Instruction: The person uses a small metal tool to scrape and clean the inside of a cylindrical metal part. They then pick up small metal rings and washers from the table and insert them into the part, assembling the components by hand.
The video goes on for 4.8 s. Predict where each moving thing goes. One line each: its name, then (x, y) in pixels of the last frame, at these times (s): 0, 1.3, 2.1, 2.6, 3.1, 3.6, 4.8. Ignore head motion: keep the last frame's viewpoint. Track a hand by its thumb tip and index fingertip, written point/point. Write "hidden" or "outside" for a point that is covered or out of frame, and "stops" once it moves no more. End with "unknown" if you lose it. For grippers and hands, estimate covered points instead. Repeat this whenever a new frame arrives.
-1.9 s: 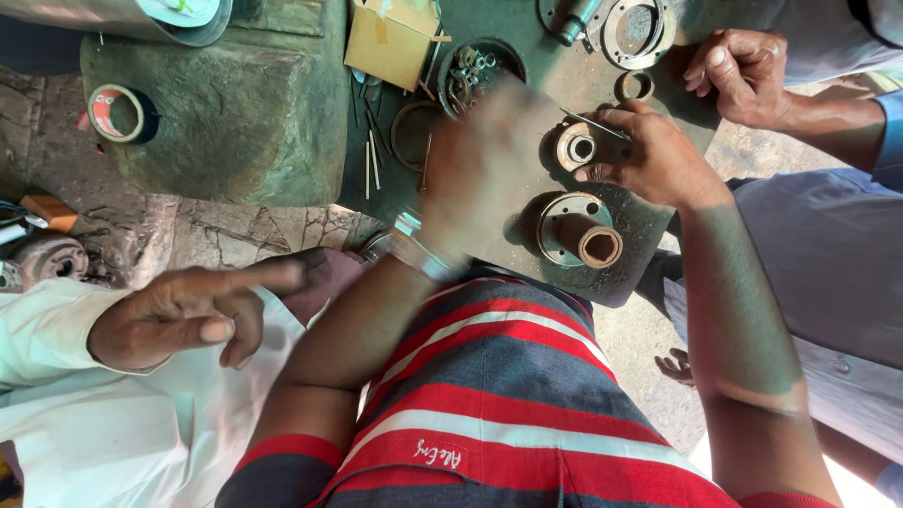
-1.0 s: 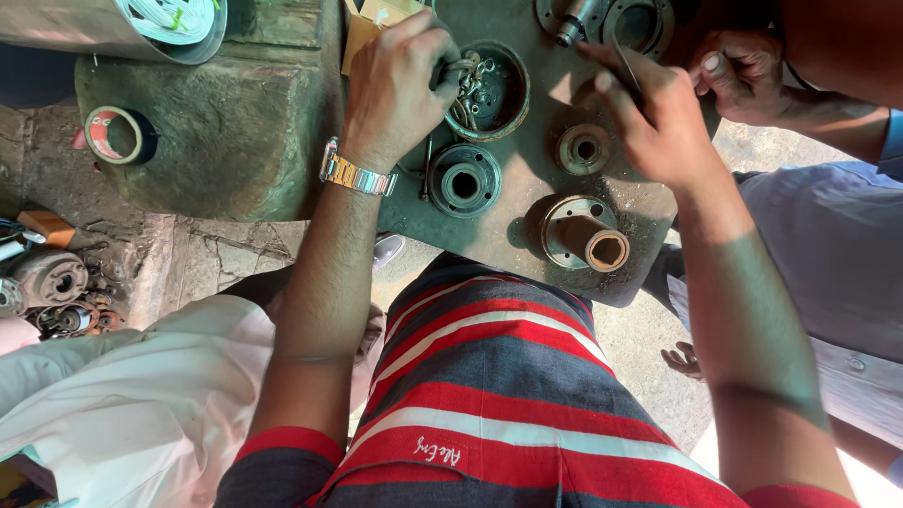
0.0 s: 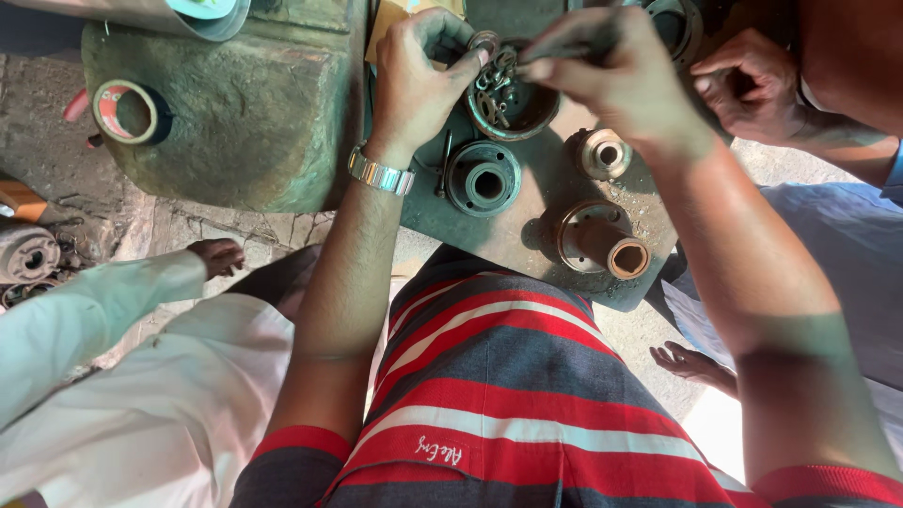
thin flat metal scraping tool: (562, 52) (572, 32) (609, 35) (630, 36) (688, 86) (701, 118) (683, 130)
round rusty metal cup housing: (511, 96) (511, 96) (518, 80) (525, 76) (538, 102) (539, 68) (495, 62)
small metal bearing ring: (484, 45) (478, 81) (504, 75) (512, 80) hidden hidden (541, 131)
thin dark metal ring: hidden hidden hidden (584, 59) (627, 108) (647, 142) (625, 154)
left hand: (484, 50)/(472, 49) (488, 76)/(480, 64) (501, 154)/(483, 25) (491, 120)/(527, 13) (483, 87)/(562, 44) (547, 115)/(565, 89) (466, 116)/outside
right hand: (542, 75)/(537, 66) (545, 53)/(536, 36) (533, 55)/(547, 60) (591, 45)/(583, 35) (637, 90)/(629, 91) (655, 126)/(642, 118) (634, 143)/(627, 136)

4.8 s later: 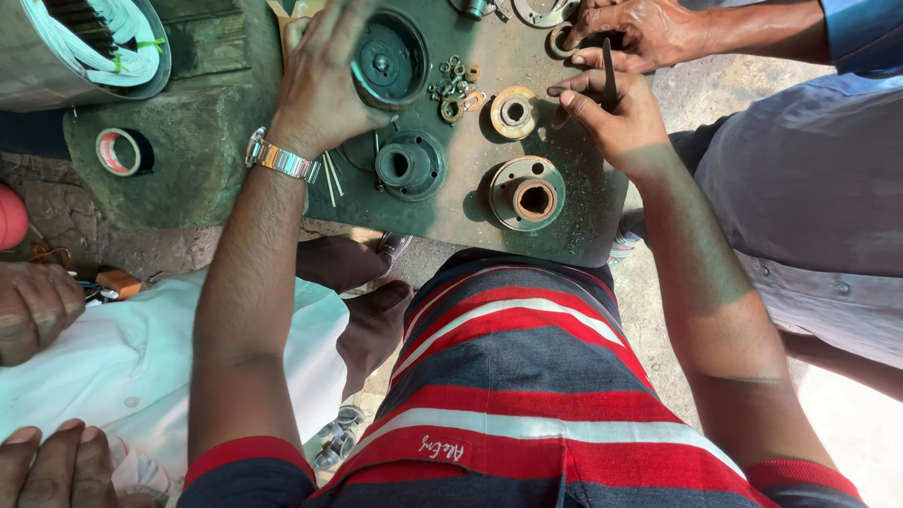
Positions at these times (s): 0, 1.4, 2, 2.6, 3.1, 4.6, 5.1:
thin flat metal scraping tool: (608, 73) (632, 102) (635, 152) (622, 171) (611, 171) stops
round rusty metal cup housing: (385, 59) (392, 34) (399, 54) stops
thin dark metal ring: (560, 113) (599, 139) hidden hidden hidden hidden hidden
left hand: (399, 117)/outside (375, 50)/(350, 32) (471, 185)/(457, 168) (483, 205)/(471, 196) (487, 206)/(477, 198) (496, 199)/(489, 193) (472, 172)/(462, 129)
right hand: (564, 99)/(558, 95) (602, 132)/(597, 122) (605, 165)/(601, 142) (612, 178)/(604, 171) (604, 181)/(595, 171) (607, 183)/(596, 182) (606, 187)/(596, 188)

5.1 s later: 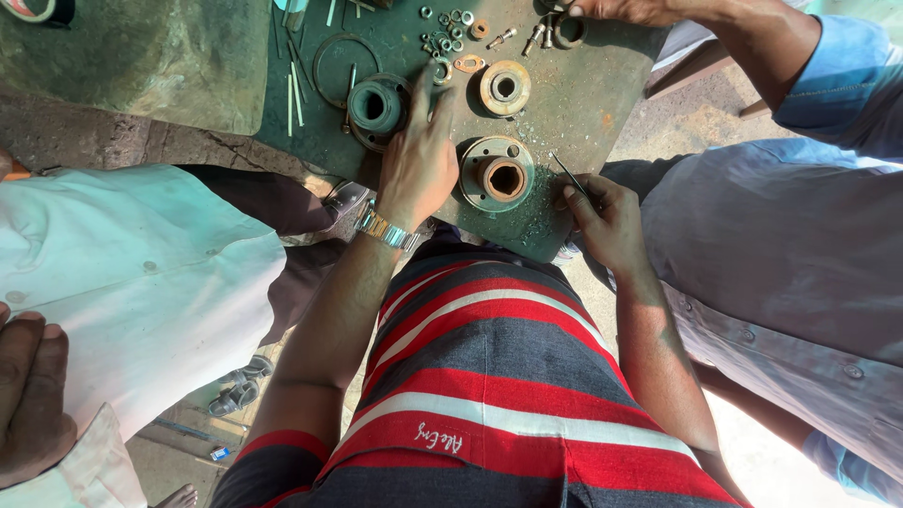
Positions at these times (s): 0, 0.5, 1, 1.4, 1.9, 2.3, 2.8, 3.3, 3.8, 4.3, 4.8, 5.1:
thin flat metal scraping tool: (571, 178) (576, 183) (576, 184) (577, 185) (574, 180) (579, 185) (581, 176) (583, 180) (580, 177) (580, 178) (578, 164) (570, 220)
small metal bearing ring: (440, 69) (434, 63) (430, 68) (413, 73) (417, 75) (420, 131) (436, 100) (445, 80) (444, 84) stops
left hand: (445, 139)/(445, 92) (448, 134)/(435, 71) (464, 124)/(441, 76) (465, 108)/(439, 82) (460, 121)/(439, 86) (447, 164)/(437, 132) (462, 139)/(453, 102) (471, 131)/(448, 77) (472, 128)/(451, 67) (462, 129)/(451, 98) (451, 159)/(442, 142) (513, 244)/(502, 216)
right hand: (569, 189)/(559, 188) (573, 194)/(562, 187) (571, 192)/(560, 185) (571, 192)/(561, 185) (569, 191)/(558, 186) (571, 192)/(560, 186) (574, 185)/(563, 180) (573, 188)/(562, 181) (571, 184)/(562, 181) (571, 185)/(560, 180) (573, 178)/(562, 175) (563, 228)/(556, 229)

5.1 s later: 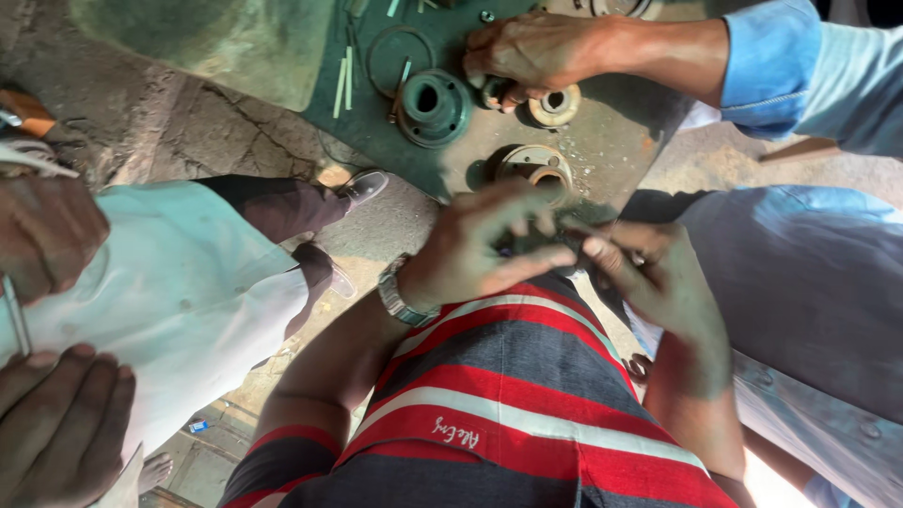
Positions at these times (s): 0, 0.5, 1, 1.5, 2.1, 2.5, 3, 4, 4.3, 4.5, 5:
dark mobile phone: (529, 243) (273, 122) (123, 13) (129, 44) (342, 198) hidden hidden hidden hidden hidden hidden
left hand: (548, 251)/(542, 223) (301, 105)/(315, 81) (109, 7)/outside (91, 19)/outside (356, 173)/(363, 188) (394, 265)/(394, 266) (421, 200)/(419, 192) (543, 214)/(545, 161) (546, 207)/(551, 169) (524, 186)/(556, 165) (511, 169)/(549, 128)
right hand: (593, 243)/(584, 244) (630, 209)/(620, 179) (607, 225)/(595, 200) (592, 224)/(587, 199) (592, 203)/(608, 223) (592, 197)/(603, 216) (597, 194)/(602, 209) (577, 210)/(578, 185) (574, 211)/(580, 186) (576, 214)/(582, 190) (577, 220)/(583, 198)

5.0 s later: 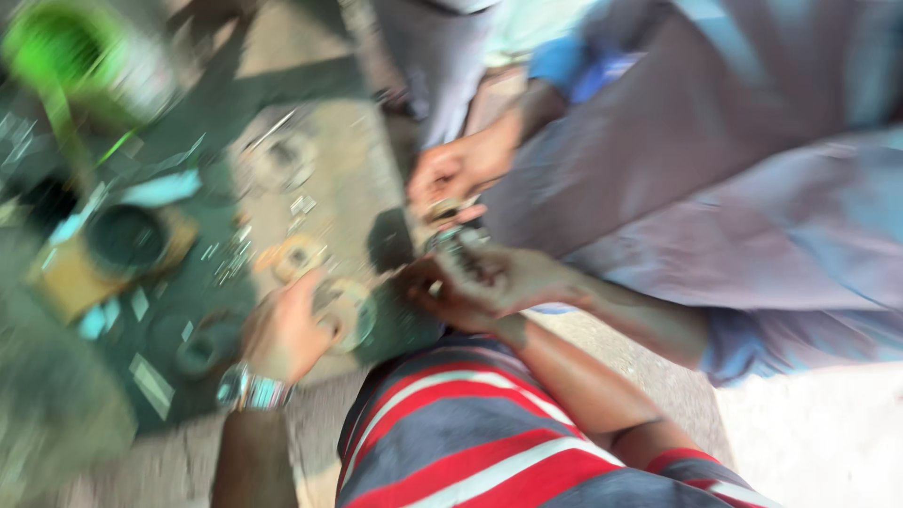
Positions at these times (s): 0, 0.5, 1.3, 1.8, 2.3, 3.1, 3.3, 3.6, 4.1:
rusty flanged cylindrical hub: (343, 315) (316, 315) (329, 314) (332, 322) (342, 319) (387, 327) (402, 324) (402, 324) (376, 325)
left hand: (328, 317)/(326, 268) (286, 325)/(297, 283) (305, 315)/(312, 271) (299, 322)/(300, 294) (379, 362)/(342, 341) (390, 354)/(401, 316) (406, 352)/(421, 316) (405, 356)/(420, 318) (392, 352)/(389, 304)
right hand: (419, 291)/(407, 275) (418, 224)/(407, 228) (429, 301)/(416, 275) (442, 292)/(435, 282) (422, 291)/(417, 280) (427, 289)/(422, 280) (442, 287)/(435, 269) (460, 282)/(449, 247) (439, 308)/(416, 275)

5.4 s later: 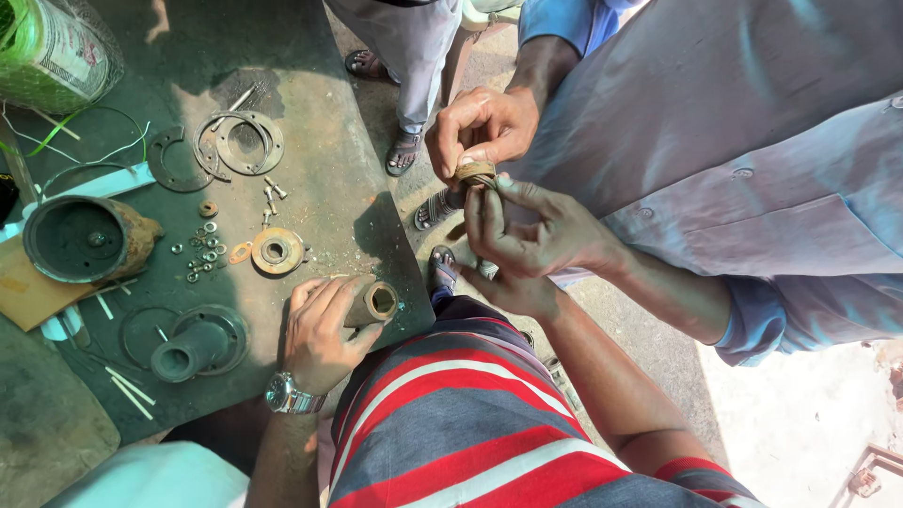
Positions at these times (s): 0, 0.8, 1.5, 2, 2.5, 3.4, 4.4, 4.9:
rusty flanged cylindrical hub: (364, 301) (376, 300) (382, 271) (353, 267) (348, 269) (350, 269) (368, 293) (384, 298)
left hand: (380, 323)/(368, 280) (392, 320)/(369, 280) (402, 290)/(378, 251) (381, 276)/(354, 253) (375, 277)/(341, 254) (378, 280)/(344, 258) (380, 313)/(362, 270) (393, 309)/(378, 272)
right hand: (451, 272)/(451, 208) (438, 313)/(411, 294) (440, 289)/(430, 271) (433, 297)/(418, 287) (420, 297)/(405, 277) (418, 292)/(397, 253) (398, 320)/(396, 302) (416, 323)/(411, 310)

